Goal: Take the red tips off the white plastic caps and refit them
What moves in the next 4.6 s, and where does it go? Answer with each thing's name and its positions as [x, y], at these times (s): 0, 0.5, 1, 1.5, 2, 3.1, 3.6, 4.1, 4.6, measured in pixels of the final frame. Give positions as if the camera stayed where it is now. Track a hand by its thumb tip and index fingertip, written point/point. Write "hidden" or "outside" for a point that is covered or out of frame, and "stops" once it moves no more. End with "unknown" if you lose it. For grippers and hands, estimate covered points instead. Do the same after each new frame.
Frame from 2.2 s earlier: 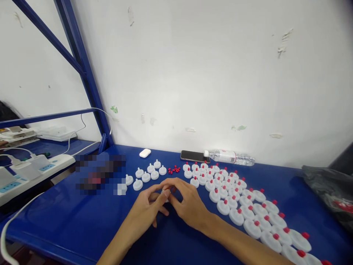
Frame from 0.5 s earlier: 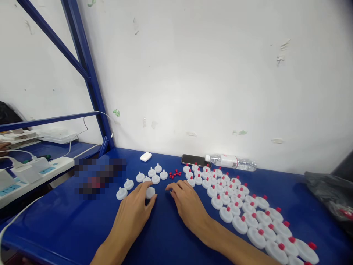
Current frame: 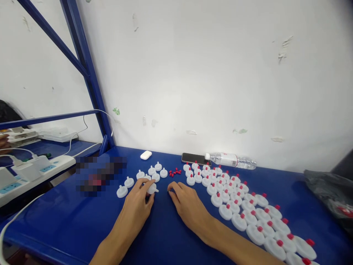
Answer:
white plastic cap: [152, 188] [156, 189] [179, 210] [182, 214] [183, 215] [168, 203] [162, 210] [157, 218] [149, 197]
left hand: [151, 191]/[156, 181] [154, 192]/[159, 180] [182, 214]/[183, 207] [185, 219]/[188, 212] [186, 220]/[188, 217] [170, 205]/[171, 214] [156, 190]/[157, 204] [162, 215]/[156, 226] [164, 188]/[158, 206]
right hand: [172, 192]/[169, 193] [171, 186]/[171, 198] [187, 170]/[182, 184] [183, 173]/[179, 187] [180, 176]/[177, 192] [185, 173]/[177, 191] [191, 171]/[184, 186] [186, 173]/[180, 192] [163, 196]/[159, 191]

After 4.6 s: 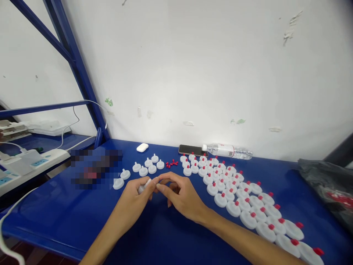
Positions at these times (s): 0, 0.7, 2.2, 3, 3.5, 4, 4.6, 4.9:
white plastic cap: [143, 188] [151, 196] [148, 193] [149, 194] [151, 197] [148, 194] [148, 201] [148, 195]
left hand: [159, 179]/[153, 197] [151, 169]/[157, 195] [160, 196]/[162, 197] [161, 201]/[166, 189] [161, 205]/[166, 195] [164, 198]/[166, 193] [162, 183]/[166, 179] [169, 187]/[167, 182]
right hand: [158, 187]/[154, 183] [160, 184]/[159, 183] [151, 211]/[154, 196] [151, 211]/[152, 196] [153, 213]/[152, 199] [152, 208]/[152, 199] [153, 200]/[147, 200] [154, 197]/[149, 197]

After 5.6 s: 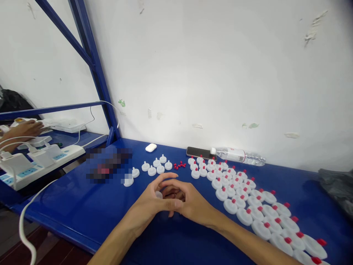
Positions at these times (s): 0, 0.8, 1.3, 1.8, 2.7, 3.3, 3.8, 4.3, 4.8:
white plastic cap: [159, 195] [165, 203] [196, 193] stops
white plastic cap: [152, 171] [152, 171] [152, 170] [155, 181] [161, 177] [163, 177] [161, 175] [158, 180] [160, 180]
left hand: [182, 200]/[178, 177] [176, 182]/[178, 175] [152, 172]/[153, 167] [154, 182]/[155, 178] [161, 180]/[167, 171] [165, 180]/[171, 170] [163, 167]/[166, 165] [163, 170]/[168, 172] [162, 168]/[165, 169]
right hand: [165, 205]/[157, 191] [171, 189]/[166, 198] [197, 187]/[198, 188] [181, 164]/[183, 160] [172, 180]/[175, 179] [169, 180]/[173, 180] [161, 170]/[156, 159] [157, 176]/[149, 171] [160, 175]/[150, 169]

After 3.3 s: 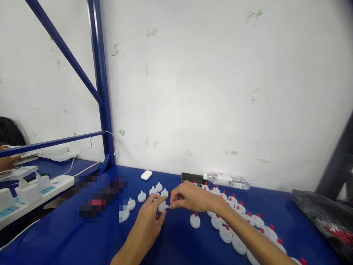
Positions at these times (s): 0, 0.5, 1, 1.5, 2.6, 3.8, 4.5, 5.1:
white plastic cap: [162, 206] [162, 203] [159, 210] [161, 209] [186, 229] stops
white plastic cap: [158, 198] [158, 198] [158, 198] [158, 198] [158, 198] [160, 207] [160, 206] [163, 215]
small red tip: [169, 207] hidden hidden hidden [186, 222] stops
left hand: [164, 210]/[170, 199] [164, 196]/[165, 194] [164, 198]/[167, 200] [164, 196]/[164, 198] [154, 208]/[156, 193] [161, 208]/[162, 204] [162, 206]/[164, 200] [163, 219]/[163, 214]
right hand: [169, 209]/[172, 209] [162, 199]/[157, 187] [158, 206]/[149, 200] [160, 204]/[151, 199] [181, 191]/[177, 194] [160, 203]/[159, 200] [162, 202]/[159, 201] [163, 212]/[160, 213]

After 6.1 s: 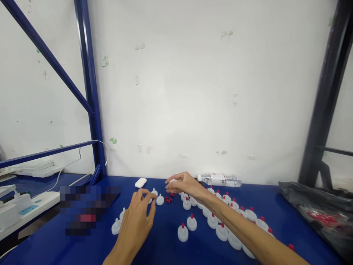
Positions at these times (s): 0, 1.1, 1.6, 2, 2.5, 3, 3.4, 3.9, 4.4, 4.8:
white plastic cap: [173, 183] [194, 210] stops
white plastic cap: [160, 199] [160, 199] [161, 199] [161, 198] [162, 197] [161, 196] [161, 193] [159, 190] [158, 185] [160, 182]
small red tip: hidden hidden hidden hidden [171, 194] [169, 190] [166, 186] [163, 181] [162, 180] [165, 188]
left hand: [153, 199]/[157, 199] [153, 207]/[157, 207] [164, 194]/[163, 191] [161, 199]/[160, 195] [164, 200]/[162, 196] [163, 198]/[162, 192] [163, 195]/[163, 192] [162, 189]/[161, 185] [161, 185]/[159, 177] [163, 182]/[160, 174]
right hand: [166, 186]/[165, 184] [177, 196]/[174, 197] [173, 188]/[174, 184] [170, 188]/[173, 189] [173, 194]/[175, 194] [169, 195]/[171, 194] [165, 182]/[165, 182] [163, 183]/[163, 182] [163, 183]/[159, 181] [157, 184]/[152, 185]

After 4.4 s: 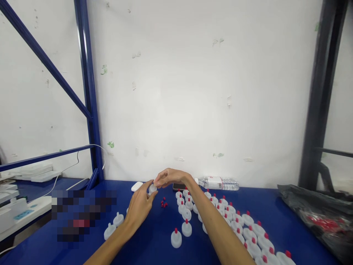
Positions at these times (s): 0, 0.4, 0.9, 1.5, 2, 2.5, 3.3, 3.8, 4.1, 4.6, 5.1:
white plastic cap: [152, 189] [155, 185] [156, 186] [170, 220] [170, 223] stops
white plastic cap: [150, 196] [150, 196] [150, 196] [150, 196] [150, 196] [154, 199] [150, 192] [150, 191] [149, 186] [155, 189] [155, 191]
small red tip: [156, 184] [160, 191] [164, 201] [171, 214] stops
small red tip: hidden hidden hidden hidden hidden hidden [156, 192] [154, 188] [155, 186] [156, 184] hidden
left hand: [155, 189]/[155, 181] [157, 186]/[155, 177] [158, 186]/[156, 177] [173, 221]/[172, 209] [152, 195]/[151, 188] [157, 199]/[157, 195] [154, 193]/[154, 189] [154, 191]/[156, 187] [154, 187]/[153, 179] [154, 180]/[157, 183] [158, 184]/[157, 184]
right hand: [157, 187]/[154, 185] [150, 188]/[146, 189] [149, 187]/[145, 190] [162, 172]/[163, 177] [162, 195]/[166, 195] [162, 198]/[164, 199] [158, 198]/[157, 191] [155, 197]/[155, 190] [151, 192]/[152, 185] [150, 183]/[152, 184] [166, 158]/[159, 170]

